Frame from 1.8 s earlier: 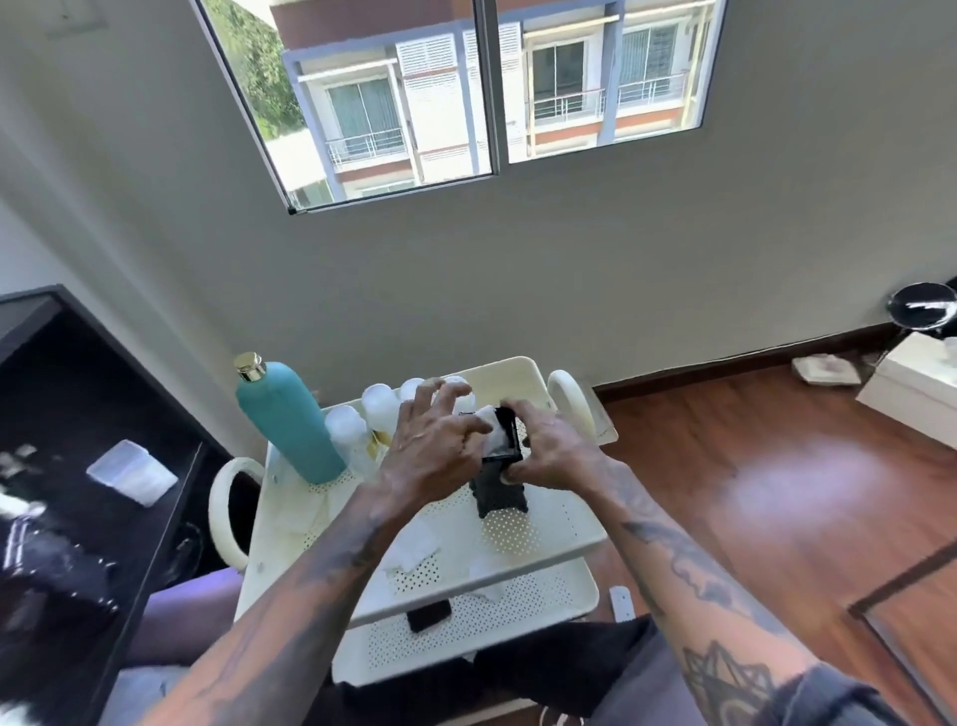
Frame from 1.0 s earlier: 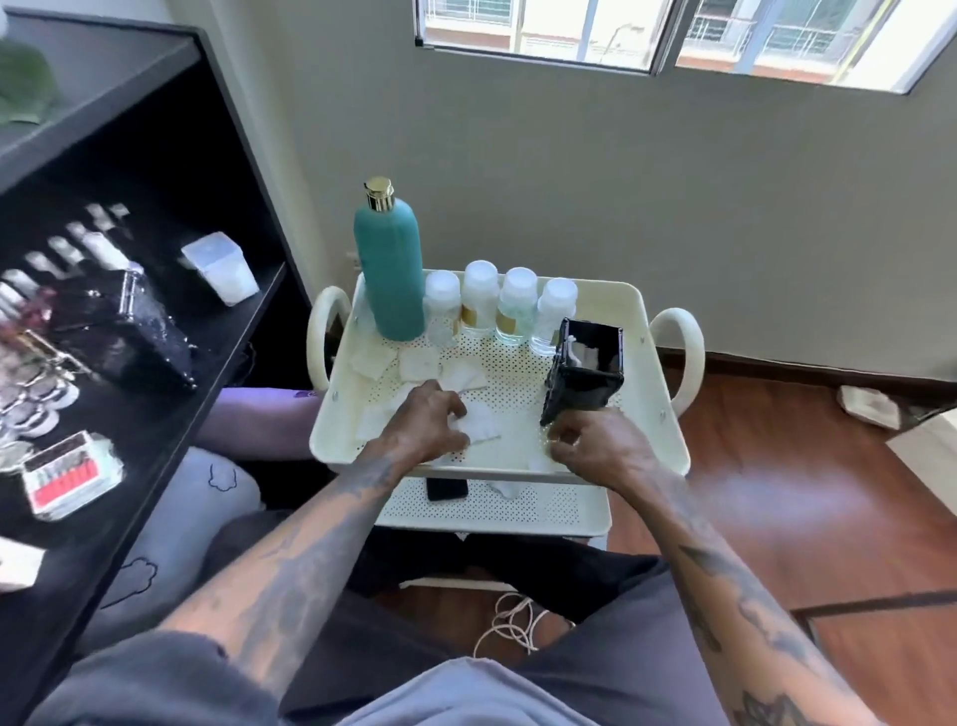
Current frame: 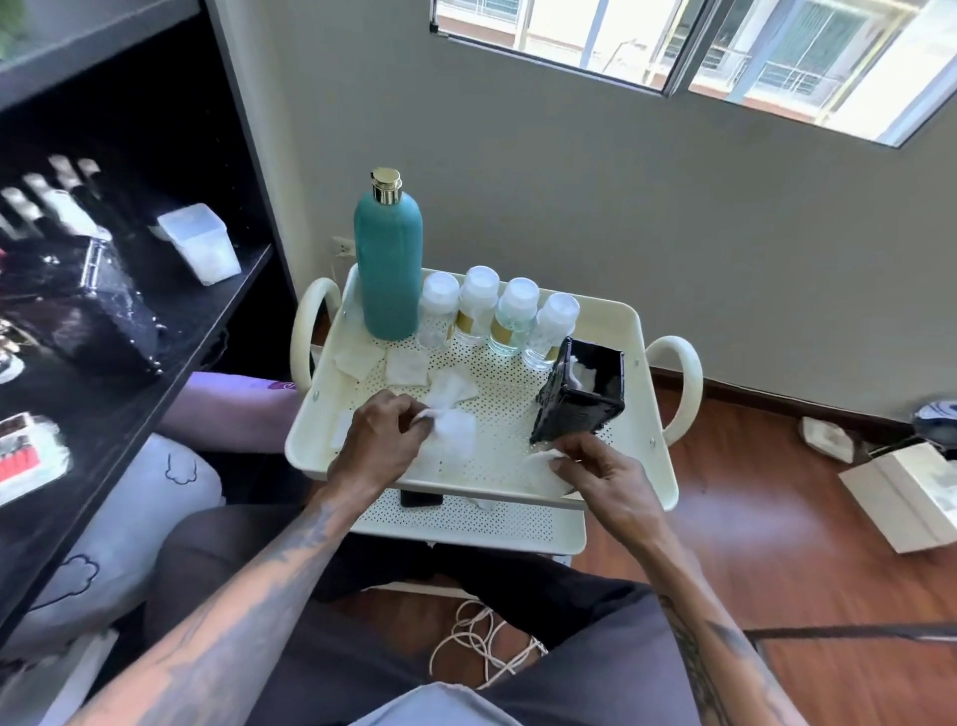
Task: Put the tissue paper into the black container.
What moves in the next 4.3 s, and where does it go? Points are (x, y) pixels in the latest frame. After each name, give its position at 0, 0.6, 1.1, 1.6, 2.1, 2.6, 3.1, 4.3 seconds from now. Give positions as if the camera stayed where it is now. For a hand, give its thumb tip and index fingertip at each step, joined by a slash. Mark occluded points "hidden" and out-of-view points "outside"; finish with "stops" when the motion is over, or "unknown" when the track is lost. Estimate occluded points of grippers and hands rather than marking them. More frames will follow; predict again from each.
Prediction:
white tissue square: (546, 470) (623, 312) (600, 344) (579, 374) (579, 374) hidden hidden hidden
white tissue square: (438, 418) (434, 420) (439, 418) (427, 400) (553, 295) (567, 337) (577, 370) (577, 370)
white tissue square: (456, 440) (456, 440) (456, 440) (456, 440) (456, 440) (456, 440) (456, 440) (526, 393)
left hand: (428, 417)/(424, 419) (423, 420)/(432, 414) (426, 413)/(434, 407) (426, 403)/(422, 416) (557, 305)/(557, 300) (592, 374)/(556, 392) (472, 410)/(480, 405) (425, 438)/(424, 432)
right hand: (554, 463)/(551, 455) (634, 314)/(634, 308) (568, 365)/(581, 411) (591, 419)/(605, 339) (585, 414)/(609, 339) (589, 415)/(611, 340) (600, 413)/(637, 344) (566, 384)/(557, 374)

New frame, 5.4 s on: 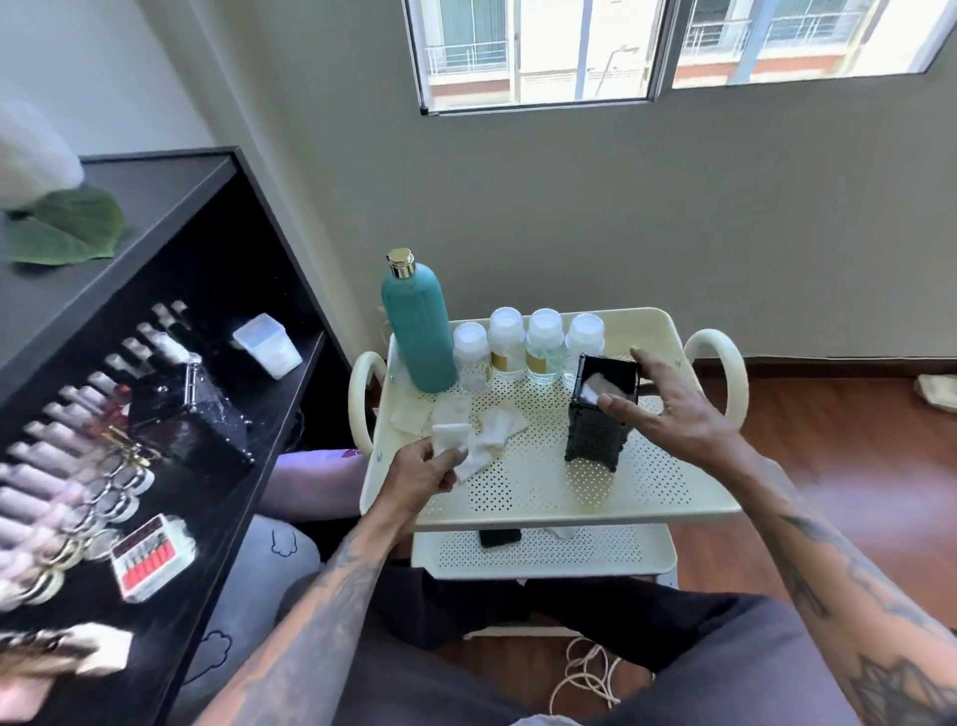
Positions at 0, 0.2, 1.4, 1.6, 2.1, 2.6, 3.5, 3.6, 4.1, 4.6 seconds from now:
white tissue square: (450, 437) (464, 420) (585, 404) (585, 404) (585, 404) (585, 404) (585, 404) (585, 404) hidden hidden
white tissue square: (502, 424) (502, 424) (502, 424) (502, 424) (502, 432) (489, 426) (534, 370) (570, 354) (592, 411) (599, 405)
white tissue square: hidden hidden hidden hidden hidden (450, 447) (454, 448) (448, 439) (449, 442) (449, 425)
left hand: (466, 447)/(462, 452) (472, 428)/(478, 428) (472, 463)/(472, 445) (455, 471)/(461, 453) (442, 469)/(448, 435) (438, 453)/(443, 443) (440, 453)/(435, 457) (442, 451)/(435, 456) (443, 452)/(436, 458) (441, 435)/(441, 423)
right hand: (603, 404)/(630, 349) (592, 430)/(615, 357) (578, 386)/(589, 329) (496, 420)/(484, 391) (497, 439)/(499, 440) (498, 419)/(501, 419) (549, 366)/(538, 355) (584, 351)/(581, 342) (600, 399)/(597, 403) (629, 447)/(607, 351)

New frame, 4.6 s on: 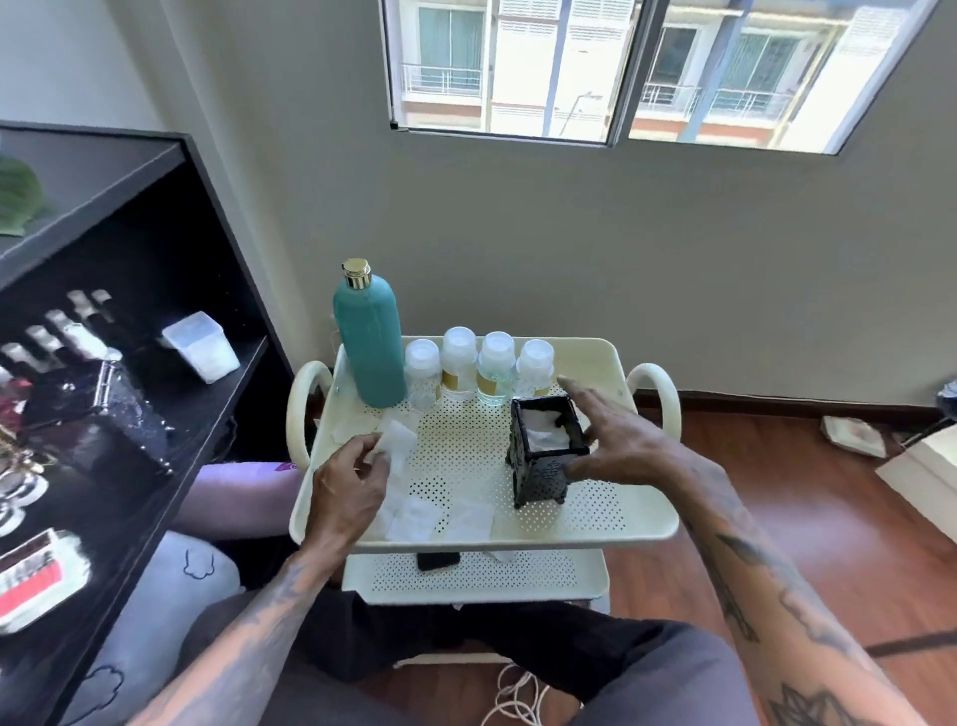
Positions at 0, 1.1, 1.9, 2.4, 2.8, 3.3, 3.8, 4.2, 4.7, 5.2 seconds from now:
white tissue square: (395, 442) (551, 430) (551, 430) (551, 430) (551, 430) hidden hidden hidden hidden hidden
white tissue square: (470, 521) (470, 521) (470, 521) (464, 508) (572, 353) (538, 431) (544, 438) (544, 438) hidden hidden
white tissue square: (413, 519) (413, 519) (424, 512) (416, 479) (413, 481) (409, 480) (412, 482) (539, 404) (542, 434) (545, 436)
left hand: (385, 452)/(387, 440) (510, 413)/(521, 416) (412, 498)/(414, 491) (414, 483)/(415, 472) (411, 484)/(413, 476) (413, 485)/(413, 484) (414, 481)/(414, 481) (529, 397)/(516, 385) (556, 421)/(536, 405) (537, 453)/(514, 463)
right hand: (571, 474)/(557, 379) (570, 475)/(569, 378) (479, 502)/(476, 489) (466, 500)/(459, 490) (581, 366)/(581, 357) (527, 442)/(544, 469) (531, 480)/(549, 376) (524, 477)/(543, 388) (524, 472)/(548, 385) (523, 468)/(546, 388)

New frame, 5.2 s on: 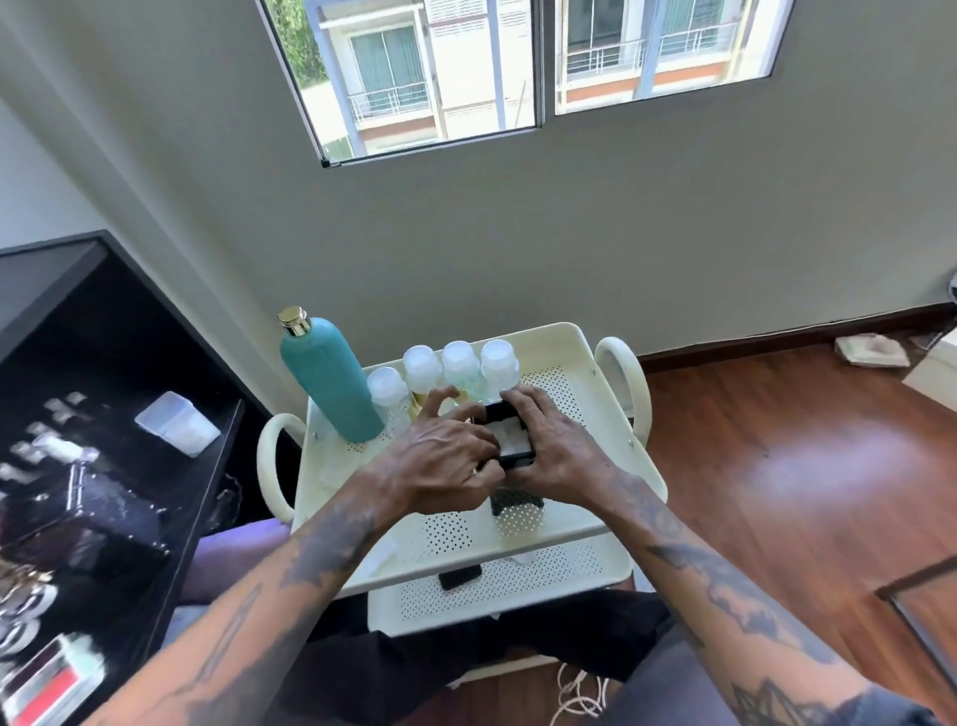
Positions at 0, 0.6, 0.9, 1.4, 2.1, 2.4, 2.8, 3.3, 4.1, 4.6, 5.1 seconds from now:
white tissue square: (380, 458) (380, 458) (380, 458) (377, 465) (416, 328) (490, 433) (497, 434) (497, 434) hidden hidden hidden
white tissue square: (368, 553) (368, 553) (375, 545) (379, 535) (383, 525) (386, 525) (383, 527) (419, 423) (497, 433) stops
white tissue square: (338, 469) (338, 469) (338, 469) (338, 469) (338, 469) (338, 469) (338, 469) hidden hidden hidden (428, 349)
left hand: (498, 457)/(485, 471) (350, 544)/(361, 534) (396, 567)/(371, 546) (372, 522)/(371, 521) (382, 523)/(381, 519) (382, 528)/(381, 521) (379, 528)/(381, 523) (420, 429)/(419, 421) (399, 427)/(407, 416) (336, 491)/(349, 473) (418, 363)/(422, 353)
right hand: (494, 474)/(503, 388) (498, 485)/(502, 382) (422, 460)/(407, 419) (379, 477)/(380, 468) (440, 337)/(441, 333) (490, 444)/(501, 453) (485, 465)/(500, 437) (512, 476)/(504, 390) (508, 473)/(502, 391) (506, 477)/(496, 399) (505, 476)/(494, 399)

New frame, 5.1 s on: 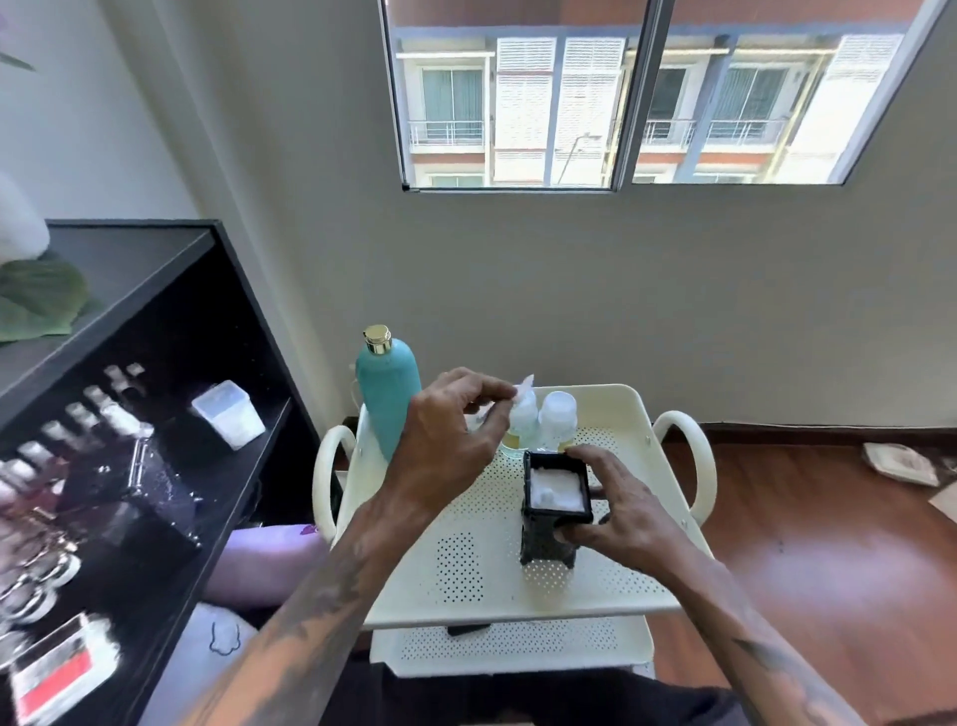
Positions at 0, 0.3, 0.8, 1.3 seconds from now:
white tissue square: (519, 395) (562, 490) (573, 493) (560, 486)
left hand: (512, 410)/(518, 400) (559, 503)/(542, 530) (566, 491)/(560, 506) (549, 494)/(558, 497)

